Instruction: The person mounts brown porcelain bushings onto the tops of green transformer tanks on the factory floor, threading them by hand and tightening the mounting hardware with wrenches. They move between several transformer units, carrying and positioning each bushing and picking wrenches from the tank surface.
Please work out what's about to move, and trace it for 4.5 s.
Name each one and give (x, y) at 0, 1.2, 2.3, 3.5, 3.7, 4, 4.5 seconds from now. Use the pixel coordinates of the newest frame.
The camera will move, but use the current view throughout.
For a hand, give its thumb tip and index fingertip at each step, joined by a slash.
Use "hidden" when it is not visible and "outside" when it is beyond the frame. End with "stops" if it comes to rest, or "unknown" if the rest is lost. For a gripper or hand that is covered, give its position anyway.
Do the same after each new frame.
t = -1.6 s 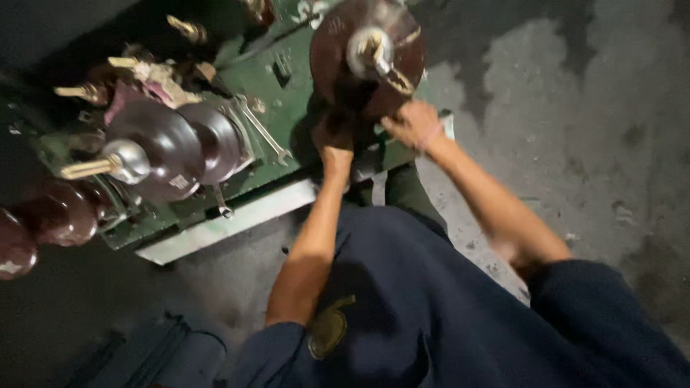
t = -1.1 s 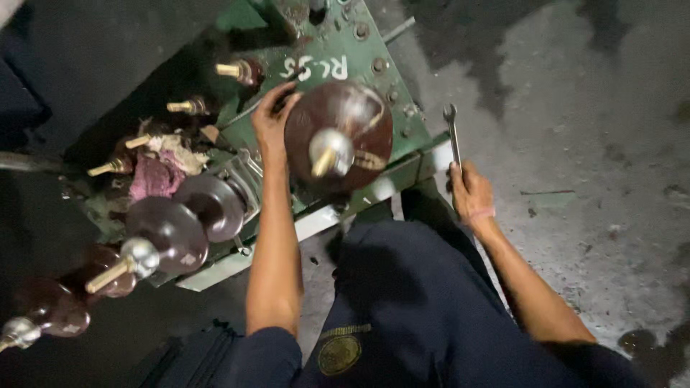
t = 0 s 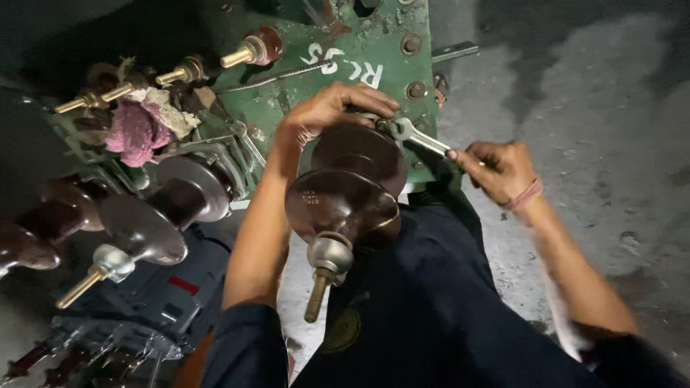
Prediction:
silver open-ended wrench: (433, 144) hidden (434, 127) hidden hidden (454, 118) (454, 134)
small metal mounting nut: (382, 126) hidden (381, 122) hidden hidden (391, 128) (397, 128)
left hand: (371, 129)/(389, 116) (363, 121)/(383, 107) (370, 127)/(389, 111) (373, 121)/(388, 102) (375, 130)/(395, 111) (380, 134)/(398, 118) (382, 133)/(401, 118)
right hand: (449, 155)/(458, 163) outside/(307, 4) (533, 102)/(489, 126) (337, 39)/(329, 9) (449, 14)/(424, 15) (559, 74)/(515, 99) (542, 123)/(500, 140)

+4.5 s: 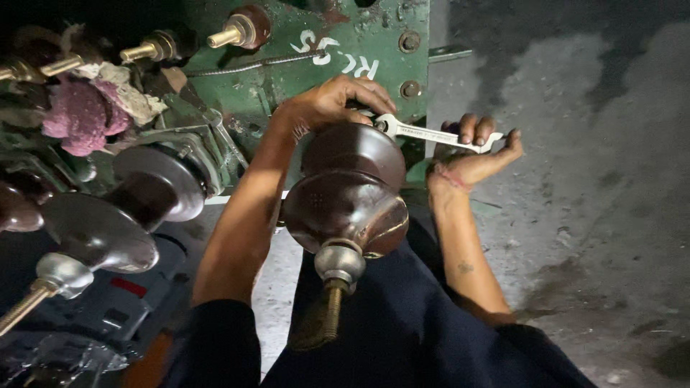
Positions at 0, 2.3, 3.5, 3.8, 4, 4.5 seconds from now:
silver open-ended wrench: (437, 136) (561, 156) outside outside outside outside
left hand: (368, 131)/(388, 117) (336, 42)/(321, 26) (351, 76)/(339, 66) (409, 34)/(395, 28) (370, 91)/(371, 100) (339, 72)/(346, 84)
right hand: (520, 131)/(480, 144) (565, 166)/(546, 172) outside outside outside outside

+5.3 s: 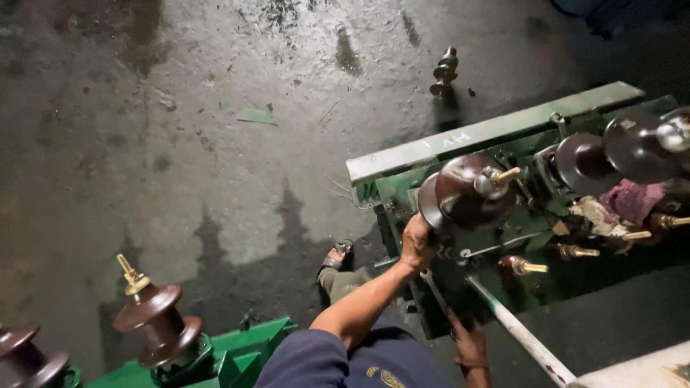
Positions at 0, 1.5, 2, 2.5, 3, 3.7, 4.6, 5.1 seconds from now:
silver open-ended wrench: (440, 299) (424, 277) (410, 262) (441, 267) (398, 246) (409, 255) (410, 263) (425, 271)
left hand: (441, 235)/(440, 218) (421, 234)/(428, 231) (426, 240)/(431, 236) (427, 238)/(431, 238) (421, 236)/(428, 236) (428, 236)/(430, 239) (424, 237)/(427, 239) (425, 241)/(428, 242)
right hand: (456, 310)/(457, 313) (420, 282)/(408, 287) (409, 259)/(405, 259) (440, 262)/(435, 266) (407, 233)/(394, 226) (413, 243)/(399, 250) (414, 254)/(411, 254) (423, 265)/(421, 277)

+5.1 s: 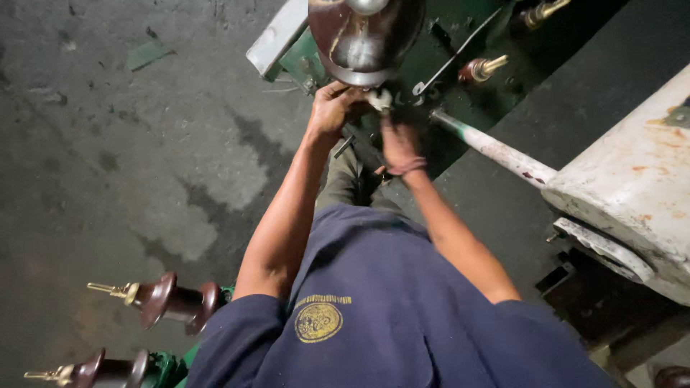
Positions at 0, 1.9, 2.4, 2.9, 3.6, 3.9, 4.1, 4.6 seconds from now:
silver open-ended wrench: (387, 119) (378, 114) (400, 92) (407, 82) (377, 91) (365, 99) (364, 99) (410, 84)
left hand: (364, 87)/(369, 85) (356, 86)/(364, 84) (367, 75)/(376, 67) (370, 71)/(377, 64) (368, 67)/(373, 66) (368, 65)/(370, 65) (367, 67)/(369, 65) (369, 67)/(379, 60)
right hand: (381, 113)/(387, 126) (372, 104)/(378, 106) (392, 101)/(391, 87) (403, 74)/(396, 72) (371, 77)/(363, 80) (354, 84)/(346, 91) (356, 86)/(349, 96) (405, 75)/(413, 82)

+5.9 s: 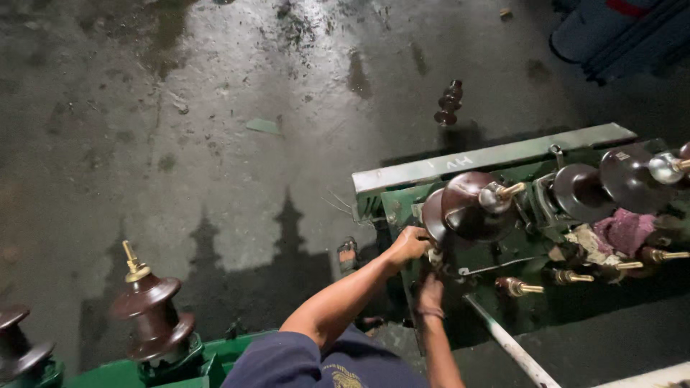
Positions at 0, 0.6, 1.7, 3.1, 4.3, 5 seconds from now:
silver open-ended wrench: (433, 269) (432, 273) (441, 267) (465, 275) (435, 265) (431, 266)
right hand: (429, 257)/(422, 269) (434, 264)/(428, 268) (434, 255)/(433, 264) (461, 272)/(465, 257) (427, 250)/(423, 250) (426, 247)/(417, 244)

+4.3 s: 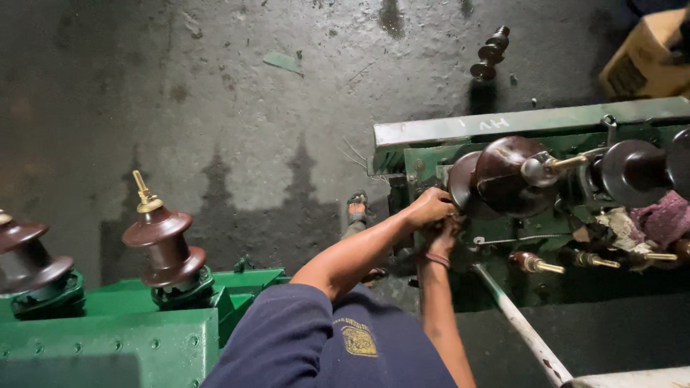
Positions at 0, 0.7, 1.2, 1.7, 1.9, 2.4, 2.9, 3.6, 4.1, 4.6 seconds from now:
silver open-ended wrench: (450, 226) (446, 228) (450, 230) (467, 236) (435, 232) (485, 243) (446, 231) (438, 298) (436, 298) (460, 287)
left hand: (456, 210)/(461, 208) (457, 209)/(460, 207) (458, 209)/(460, 206) (461, 209)/(462, 209) (462, 208)/(465, 206) (465, 209)/(469, 209) (459, 209)/(460, 208) (456, 232)/(455, 213) (455, 232)/(455, 208) (465, 228)/(461, 205)
right hand: (444, 211)/(439, 211) (444, 208)/(435, 203) (449, 215)/(440, 214) (459, 231)/(467, 233) (444, 210)/(433, 208) (476, 235)/(486, 237) (455, 211)/(447, 206) (441, 291)/(429, 308) (439, 293)/(431, 315) (459, 281)/(447, 291)

